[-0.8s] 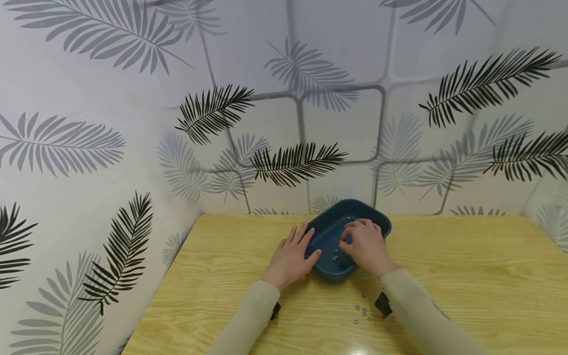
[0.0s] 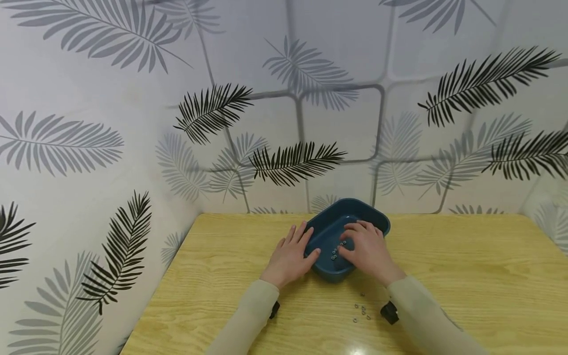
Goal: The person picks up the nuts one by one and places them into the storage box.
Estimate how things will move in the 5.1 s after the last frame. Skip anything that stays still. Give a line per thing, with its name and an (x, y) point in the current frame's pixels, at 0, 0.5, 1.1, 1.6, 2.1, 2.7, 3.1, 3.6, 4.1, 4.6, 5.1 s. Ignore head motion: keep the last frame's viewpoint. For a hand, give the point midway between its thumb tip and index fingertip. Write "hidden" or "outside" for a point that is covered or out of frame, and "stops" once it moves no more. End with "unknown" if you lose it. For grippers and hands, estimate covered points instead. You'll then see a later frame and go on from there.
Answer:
right hand: (336, 239) (338, 243) (343, 249) (349, 260) (353, 280) (352, 305) (352, 309) (353, 310) (350, 310) (350, 308) (357, 305)

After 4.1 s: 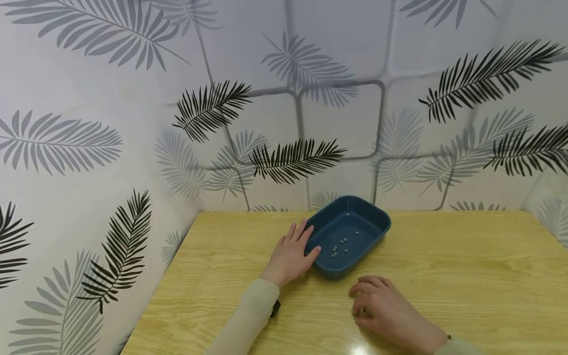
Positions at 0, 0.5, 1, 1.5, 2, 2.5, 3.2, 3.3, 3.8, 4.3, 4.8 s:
small metal nut: (356, 318) (355, 316) (358, 312) (360, 305) (361, 299) (363, 287) (362, 274) (360, 271) (359, 261) (355, 246) (350, 236)
right hand: (351, 308) (351, 306) (358, 302) (358, 295) (360, 290) (359, 280) (358, 268) (358, 266) (356, 256) (353, 242) (348, 234)

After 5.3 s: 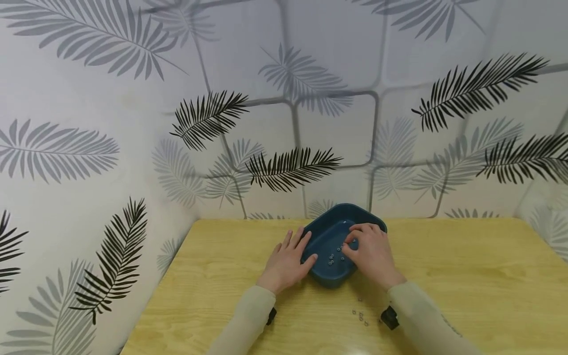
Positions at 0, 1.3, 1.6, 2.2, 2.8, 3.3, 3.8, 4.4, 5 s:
small metal nut: (343, 244) (339, 249) (340, 260) stops
right hand: (341, 241) (337, 243) (342, 244) (351, 249) (358, 255) (363, 264) (370, 280) (368, 299) (366, 314)

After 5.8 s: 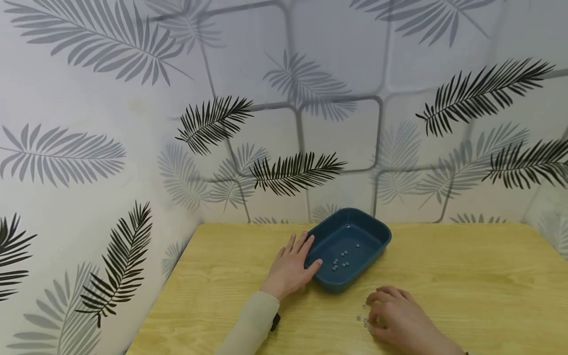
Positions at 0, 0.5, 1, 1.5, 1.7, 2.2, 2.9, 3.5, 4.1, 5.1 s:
small metal nut: (370, 328) (371, 329) (369, 329) (369, 330) (369, 327) (371, 319) (367, 294) (363, 277) (359, 267) (352, 246)
right hand: (366, 317) (364, 319) (364, 321) (366, 319) (367, 318) (369, 309) (363, 287) (360, 272) (356, 262) (350, 244)

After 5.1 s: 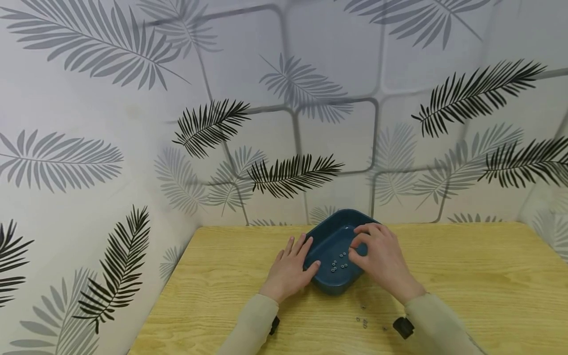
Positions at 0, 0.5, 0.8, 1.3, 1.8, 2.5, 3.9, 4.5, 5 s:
small metal nut: (351, 248) (345, 242) (341, 243) (341, 247) (337, 263) stops
right hand: (348, 245) (342, 240) (339, 241) (339, 245) (340, 245) (349, 245) (368, 274) (372, 291) (372, 311)

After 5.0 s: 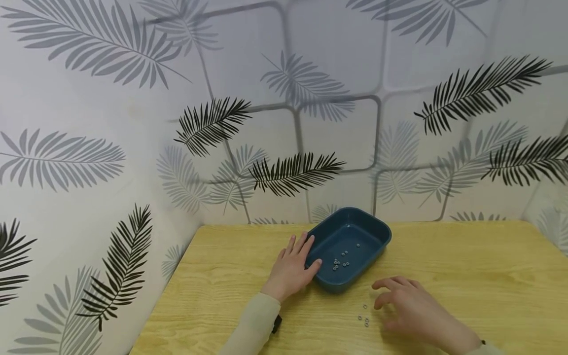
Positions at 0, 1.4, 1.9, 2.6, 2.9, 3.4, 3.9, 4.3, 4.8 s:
small metal nut: (386, 327) (386, 326) (386, 325) (382, 321) (377, 311) (371, 300) (365, 286) (362, 273) (361, 261)
right hand: (374, 309) (381, 317) (380, 316) (380, 310) (374, 302) (368, 291) (360, 279) (359, 269) (357, 258)

